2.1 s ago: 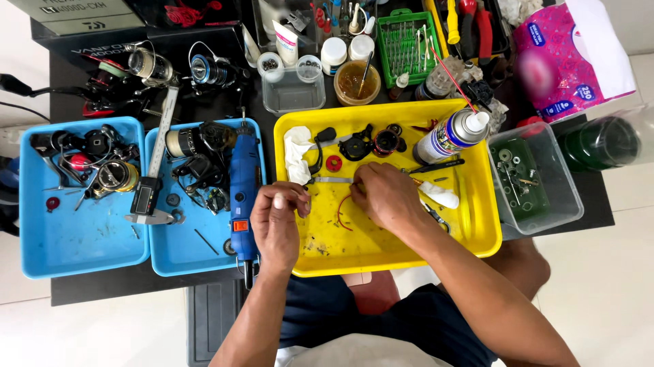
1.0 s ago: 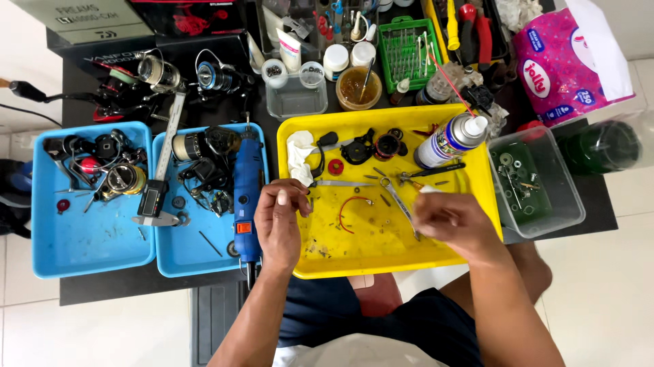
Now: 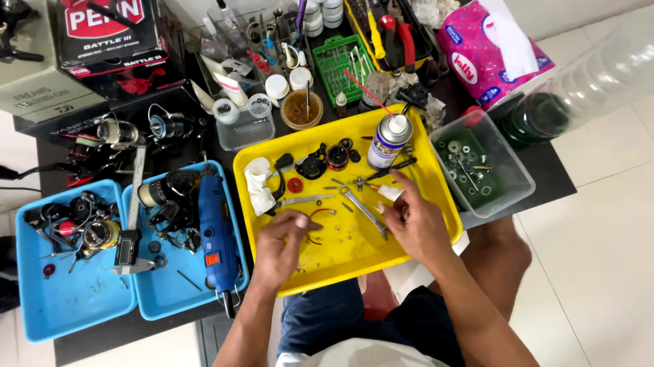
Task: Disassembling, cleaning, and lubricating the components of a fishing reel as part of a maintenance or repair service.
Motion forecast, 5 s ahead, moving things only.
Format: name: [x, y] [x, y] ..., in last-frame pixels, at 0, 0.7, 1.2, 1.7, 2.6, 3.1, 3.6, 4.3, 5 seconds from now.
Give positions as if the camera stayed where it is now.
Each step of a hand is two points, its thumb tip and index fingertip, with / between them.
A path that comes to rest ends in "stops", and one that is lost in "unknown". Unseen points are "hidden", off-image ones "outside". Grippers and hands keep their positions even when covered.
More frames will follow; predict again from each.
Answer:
left hand: [305, 218]/[320, 232] [310, 216]/[312, 211] [303, 215]/[300, 193] [303, 217]/[309, 206] [309, 215]/[314, 208] [308, 215]/[313, 210] [299, 214]/[299, 198] [281, 211]/[284, 197] [285, 211]/[289, 201]
right hand: [384, 208]/[393, 174] [385, 205]/[394, 185] [376, 207]/[382, 180] [392, 200]/[393, 186] [400, 205]/[401, 191] [397, 205]/[399, 192] [381, 203]/[382, 190] [347, 212]/[352, 206] [359, 226]/[358, 218]

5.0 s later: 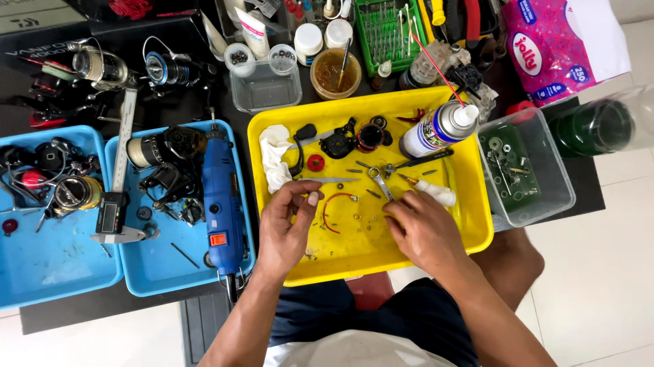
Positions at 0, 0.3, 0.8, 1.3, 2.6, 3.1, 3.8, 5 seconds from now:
red curved bail wire: [327, 201] [327, 201] [327, 201] [330, 194] [363, 199] [364, 207] [411, 220] [501, 148]
left hand: [314, 197]/[320, 185] [315, 198]/[322, 189] [292, 203]/[307, 188] [288, 204]/[300, 192] [369, 221]/[377, 225] [386, 231]/[385, 229] [417, 246]/[417, 254] [385, 231]/[381, 243]
right hand: [385, 218]/[386, 210] [376, 220]/[379, 212] [355, 234]/[358, 224] [341, 225]/[347, 219] [387, 223]/[388, 224] [403, 248]/[403, 232] [451, 231]/[457, 214] [544, 167]/[546, 156]

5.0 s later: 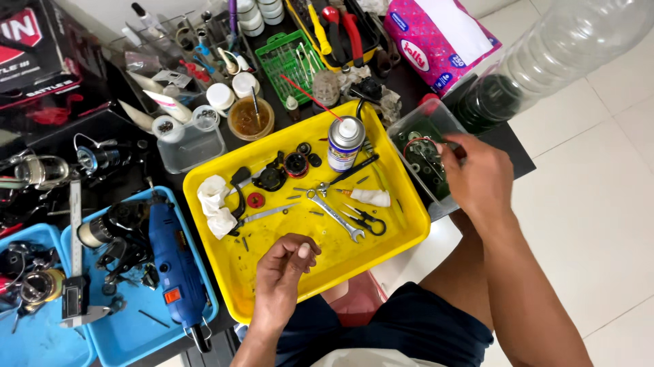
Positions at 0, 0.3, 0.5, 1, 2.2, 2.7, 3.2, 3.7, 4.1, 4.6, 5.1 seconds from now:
crumpled white tissue: [216, 205] [216, 205] [216, 205] [216, 205] [314, 275] [263, 241] [207, 186] [228, 193] stops
blue rotary tool: [175, 264] [175, 264] [175, 264] [175, 264] [175, 264] [175, 264] [175, 264] [175, 264] [149, 258] [269, 326] [309, 336]
left hand: [306, 248]/[307, 260] [288, 253]/[287, 245] [282, 255]/[285, 251] [228, 227]/[215, 204] [300, 286]/[292, 283] [241, 258]/[232, 251] [200, 239]/[177, 223] [183, 275]/[140, 262] [170, 289]/[120, 274] outside/[241, 330] [324, 355]/[323, 311]
right hand: [446, 150]/[445, 139] [405, 189]/[402, 175] [367, 210]/[365, 192] [368, 207]/[370, 194] [308, 288]/[324, 288] [265, 273]/[264, 244] [272, 276]/[267, 260] [273, 278]/[267, 267] [278, 279]/[273, 267] [254, 358]/[242, 314] [313, 362]/[337, 345]

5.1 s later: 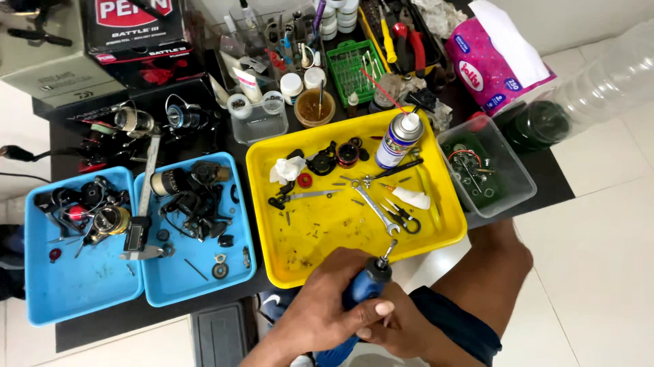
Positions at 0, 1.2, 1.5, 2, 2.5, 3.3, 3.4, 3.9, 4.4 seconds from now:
blue rotary tool: [356, 301] [414, 304] [420, 314] [384, 322] [368, 303] [355, 232] [354, 229] [356, 247] [379, 309]
red-handled pliers: [408, 40] [408, 40] [408, 40] [408, 40] [408, 40] [400, 31] [401, 30] [479, 13] [463, 270]
left hand: [388, 300]/[379, 274] [438, 322]/[418, 297] [445, 337]/[417, 311] [424, 336]/[420, 325] [403, 306]/[397, 320] [376, 250]/[370, 248] [373, 245]/[369, 244] [373, 252]/[373, 242] [416, 303]/[389, 289]
right hand: [358, 323]/[377, 317] [434, 285]/[452, 291] [436, 300]/[465, 312] [431, 314]/[451, 311] [432, 309]/[432, 292] [394, 46]/[415, 38] [390, 43]/[414, 39] [502, 29]/[471, 17] [461, 287]/[465, 295]

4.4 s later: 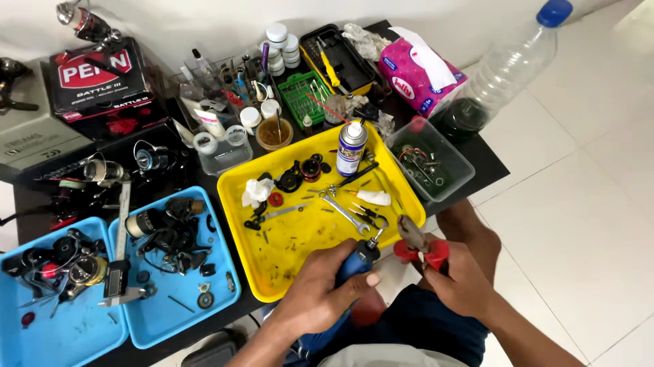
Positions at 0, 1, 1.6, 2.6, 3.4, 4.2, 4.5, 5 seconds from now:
blue rotary tool: [344, 283] [350, 295] [361, 291] [364, 282] [366, 279] [292, 273] [313, 251] [321, 242]
red-handled pliers: [424, 251] [414, 254] [419, 269] [420, 264] [418, 267] [422, 143] [352, 57] [340, 62]
left hand: [378, 275]/[356, 272] [386, 280]/[371, 275] [395, 281]/[386, 286] [393, 277]/[381, 271] [393, 283]/[378, 275] [299, 256]/[318, 258] [329, 230]/[330, 231] [341, 216]/[346, 222]
right hand: [424, 265]/[428, 271] [427, 264]/[416, 228] [418, 274]/[411, 248] [419, 274]/[412, 249] [417, 276]/[410, 251] [418, 174]/[413, 131] [347, 70]/[363, 49] [339, 68]/[352, 49]

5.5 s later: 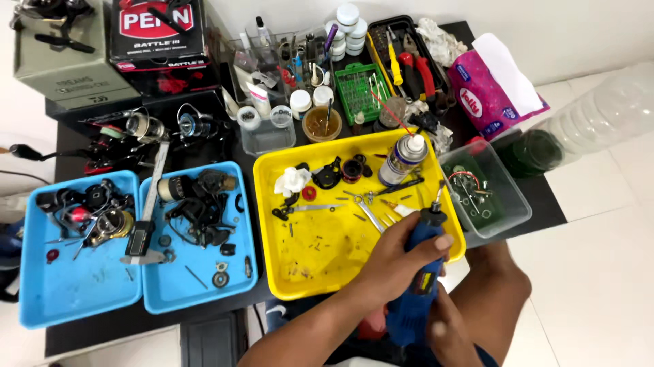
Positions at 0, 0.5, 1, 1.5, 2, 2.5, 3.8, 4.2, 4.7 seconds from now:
crumpled white tissue: [291, 181] [291, 181] [291, 181] [291, 181] [291, 181] [292, 170] [312, 205] stops
blue rotary tool: [419, 277] [410, 278] [389, 286] [368, 267] [370, 274] [375, 279] [375, 291] [369, 293] [298, 239]
black reel handle with knob: [294, 196] [294, 196] [294, 196] [294, 196] [294, 196] [294, 196] [302, 192] [301, 189] [202, 186]
left hand: [449, 236]/[439, 239] [428, 264]/[408, 228] [393, 273]/[381, 221] [375, 251]/[368, 204] [306, 211]/[305, 204] [291, 203]/[299, 185] [292, 227]/[299, 192] [290, 222]/[295, 192] [201, 222]/[192, 185]
right hand: [427, 280]/[451, 208] [393, 323]/[409, 284] [388, 331]/[384, 294] [366, 320]/[378, 279] [366, 319]/[350, 284] [383, 326]/[360, 286] [384, 344]/[366, 285] [381, 343]/[356, 298] [288, 280]/[296, 239]

